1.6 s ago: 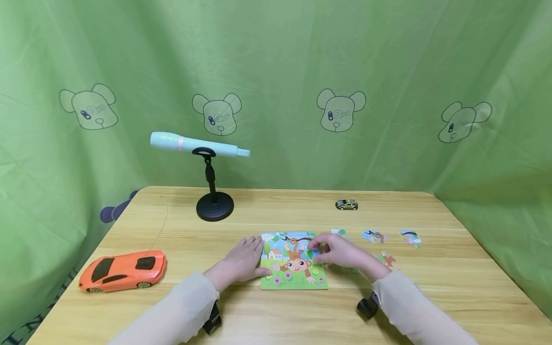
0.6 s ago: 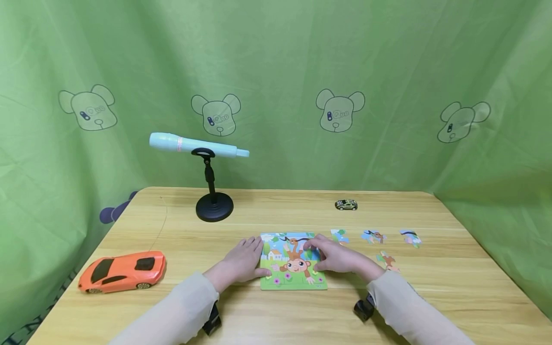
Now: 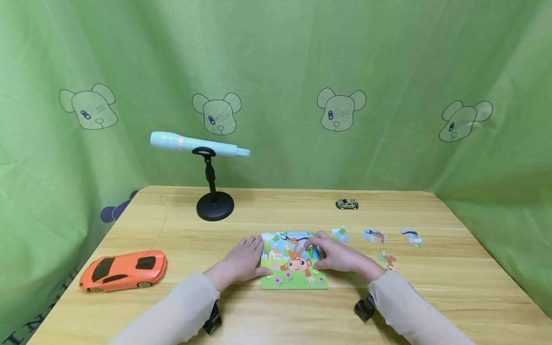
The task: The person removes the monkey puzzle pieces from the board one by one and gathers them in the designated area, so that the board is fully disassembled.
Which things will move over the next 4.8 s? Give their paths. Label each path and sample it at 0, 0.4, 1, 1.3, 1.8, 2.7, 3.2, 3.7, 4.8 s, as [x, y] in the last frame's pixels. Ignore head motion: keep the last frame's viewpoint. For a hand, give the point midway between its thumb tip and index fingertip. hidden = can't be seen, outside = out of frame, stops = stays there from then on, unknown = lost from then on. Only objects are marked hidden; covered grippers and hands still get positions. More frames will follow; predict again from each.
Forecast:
puzzle piece with monkey eye, ear and blue sky: [308, 257] [309, 255] [308, 254] [310, 253] [343, 239] [417, 255] [428, 262] stops
right hand: [321, 256] [324, 256] [329, 260] [329, 254] [361, 240] [435, 248] [445, 256] [445, 254] [346, 237]

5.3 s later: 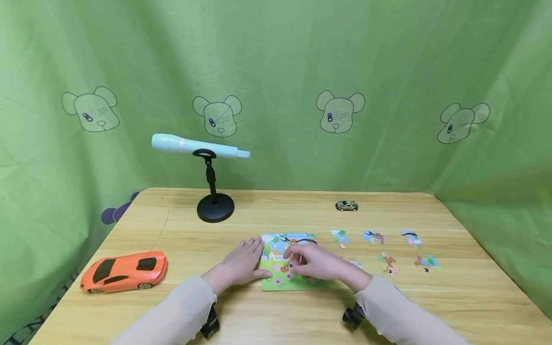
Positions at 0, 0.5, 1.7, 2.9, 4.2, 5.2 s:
green corner puzzle piece with yellow and pink flowers: [273, 280] [273, 280] [274, 276] [309, 275] [362, 310] [360, 309]
right hand: [301, 263] [289, 270] [290, 267] [324, 262] [374, 295] [334, 267]

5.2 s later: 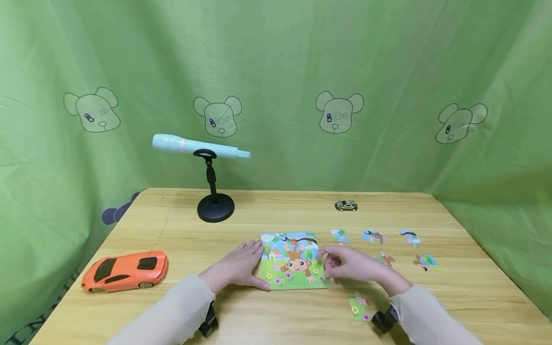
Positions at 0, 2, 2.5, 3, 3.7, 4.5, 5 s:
green edge puzzle piece with monkey chin and pink flower: [295, 278] [294, 274] [297, 272] [323, 265] [389, 280] [407, 305] [401, 303]
right hand: [333, 266] [314, 264] [318, 262] [345, 256] [408, 270] [423, 292] [413, 278]

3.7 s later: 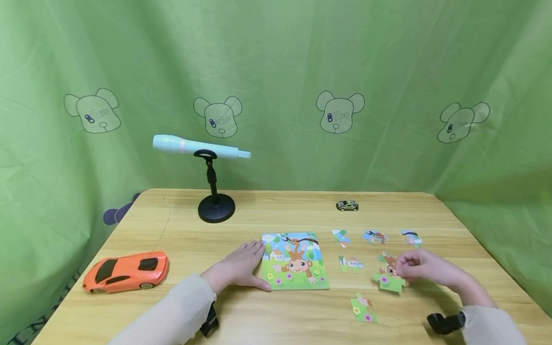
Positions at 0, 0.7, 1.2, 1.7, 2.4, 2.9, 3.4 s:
green edge puzzle piece with monkey chin and pink flower: [390, 281] [408, 306] [401, 304] stops
right hand: [409, 270] [425, 293] [414, 278] [371, 254] [329, 266] [325, 267] [325, 269]

